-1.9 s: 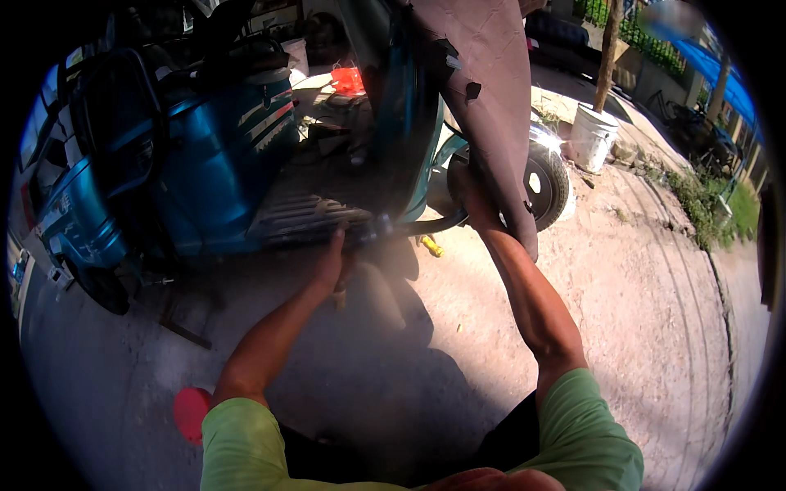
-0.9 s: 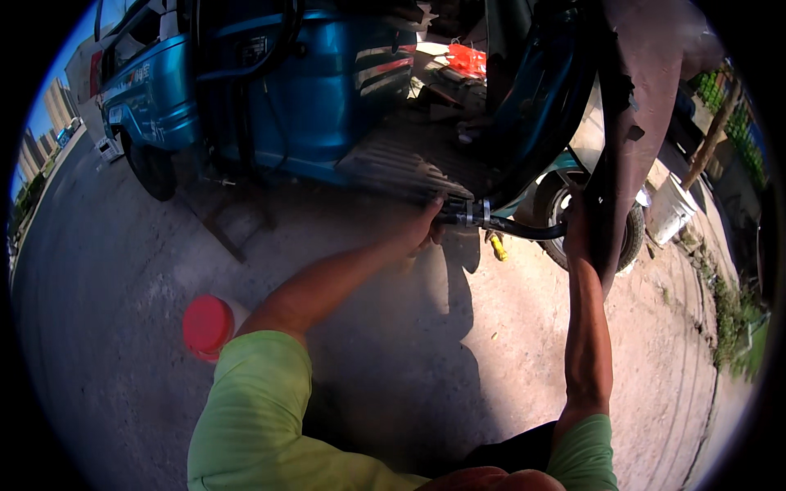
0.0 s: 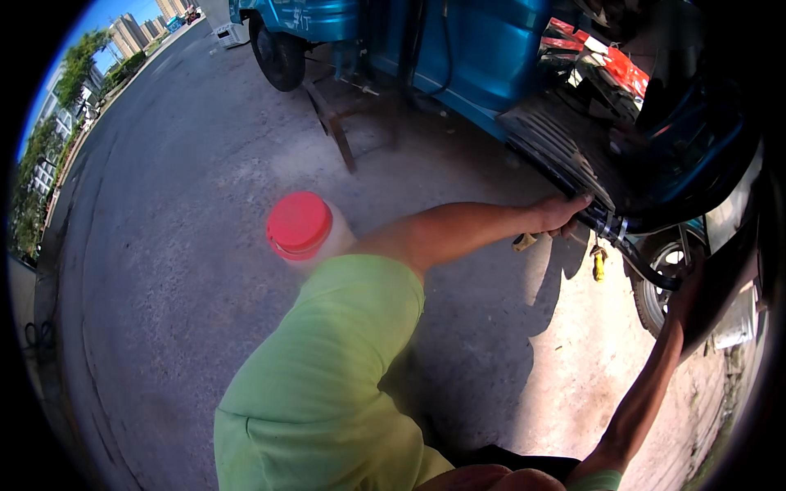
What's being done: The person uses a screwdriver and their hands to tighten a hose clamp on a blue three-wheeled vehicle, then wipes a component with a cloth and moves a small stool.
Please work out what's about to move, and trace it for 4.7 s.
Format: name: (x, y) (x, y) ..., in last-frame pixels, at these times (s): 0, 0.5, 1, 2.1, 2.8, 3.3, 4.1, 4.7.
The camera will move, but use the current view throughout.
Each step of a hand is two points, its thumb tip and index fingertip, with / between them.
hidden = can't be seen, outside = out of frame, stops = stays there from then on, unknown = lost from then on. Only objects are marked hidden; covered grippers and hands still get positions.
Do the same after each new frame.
white plastic jar with red lid: (308, 230) (308, 230) (308, 230) (308, 230) (308, 230) (306, 237) (353, 245) (603, 358)
long screwdriver with taped handle: (533, 237) (536, 237) (534, 236) (537, 237) (375, 177) (257, 208) (279, 224) (594, 298)
left hand: (589, 195)/(570, 229) (593, 196)/(570, 231) (592, 196)/(571, 230) (592, 197)/(572, 231) (396, 197)/(382, 181) (285, 202)/(273, 212) (309, 209)/(300, 213) (597, 325)/(586, 319)
right hand: (696, 258)/(696, 245) (695, 263)/(698, 248) (697, 263)/(697, 251) (698, 264)/(699, 251) (699, 257)/(696, 253) (690, 240)/(687, 245) (692, 243)/(692, 255) (695, 251)/(701, 253)

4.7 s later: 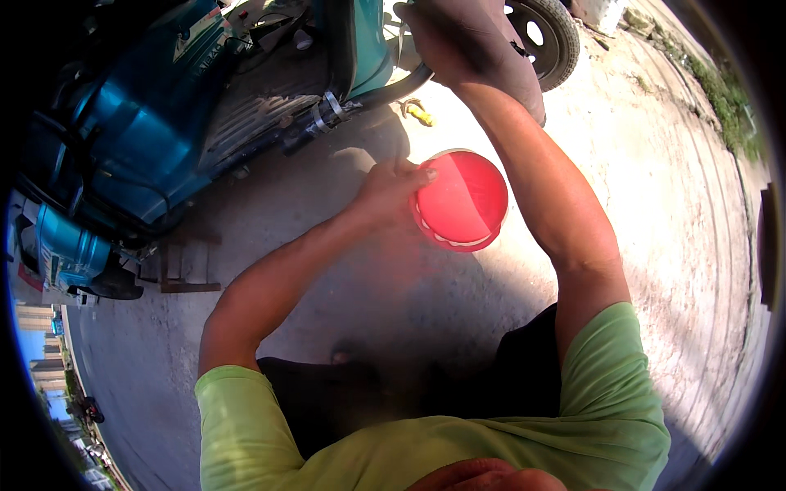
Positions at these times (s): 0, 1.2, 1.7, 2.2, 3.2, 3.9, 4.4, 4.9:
white plastic jar with red lid: (458, 200) (479, 168) stops
long screwdriver with taped handle: (397, 166) (366, 203) (379, 196) (372, 199) (374, 196) (378, 194) stops
left hand: (429, 177)/(418, 184) (376, 207)/(369, 202) (390, 206)/(384, 201) (382, 207)/(376, 205) (380, 205)/(375, 206) (379, 203)/(378, 200) stops
right hand: (403, 13)/(412, 5) (410, 10)/(420, 24) (426, 7)/(435, 26) (423, 9)/(430, 26) (432, 6)/(442, 20) (453, 13)/(443, 8) (455, 10)/(443, 3) (455, 6)/(441, 3)

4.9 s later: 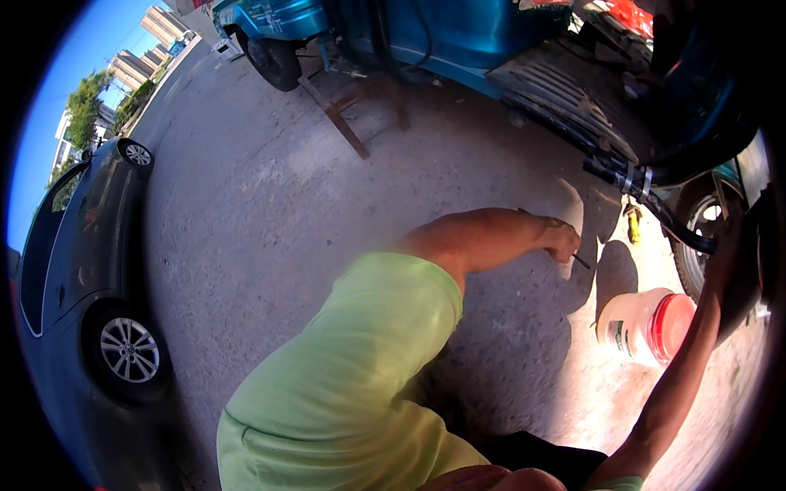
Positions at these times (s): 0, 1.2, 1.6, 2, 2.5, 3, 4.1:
long screwdriver with taped handle: (565, 249) (560, 257) (558, 256) (560, 255) (565, 258) (571, 327) (147, 67)
left hand: (561, 256)/(558, 253) (549, 258)/(548, 259) (552, 259)/(549, 261) (555, 259)/(554, 262) (555, 262)/(554, 262) (587, 329)/(571, 331) (101, 94)/(116, 114)

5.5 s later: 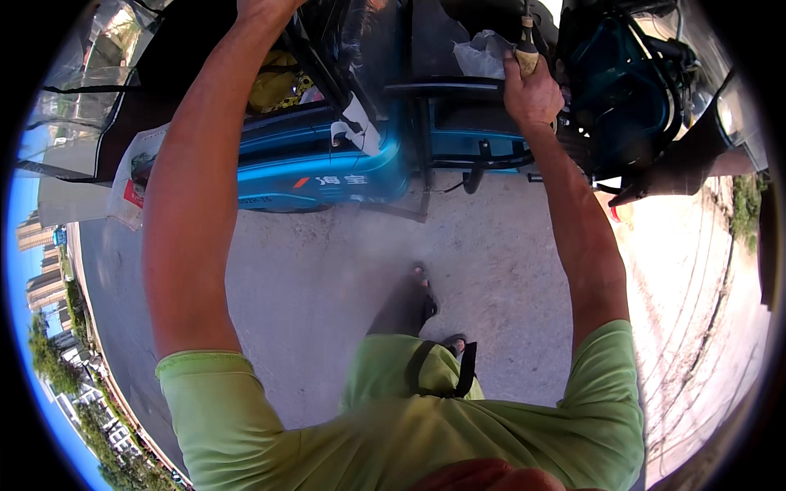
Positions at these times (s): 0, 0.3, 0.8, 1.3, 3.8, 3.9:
long screwdriver with taped handle: (527, 37) (522, 39) (518, 54) hidden (567, 388) (564, 397)
blue three-wheeled vehicle: (424, 129) (441, 134) (454, 132) (452, 136) (458, 75) (470, 75)
left hand: outside outside outside outside outside (317, 11)/(280, 11)
right hand: (512, 57)/(532, 62) (505, 53)/(525, 59) (509, 50)/(525, 56) (509, 48)/(528, 57) (568, 391)/(557, 400) (566, 405)/(556, 415)

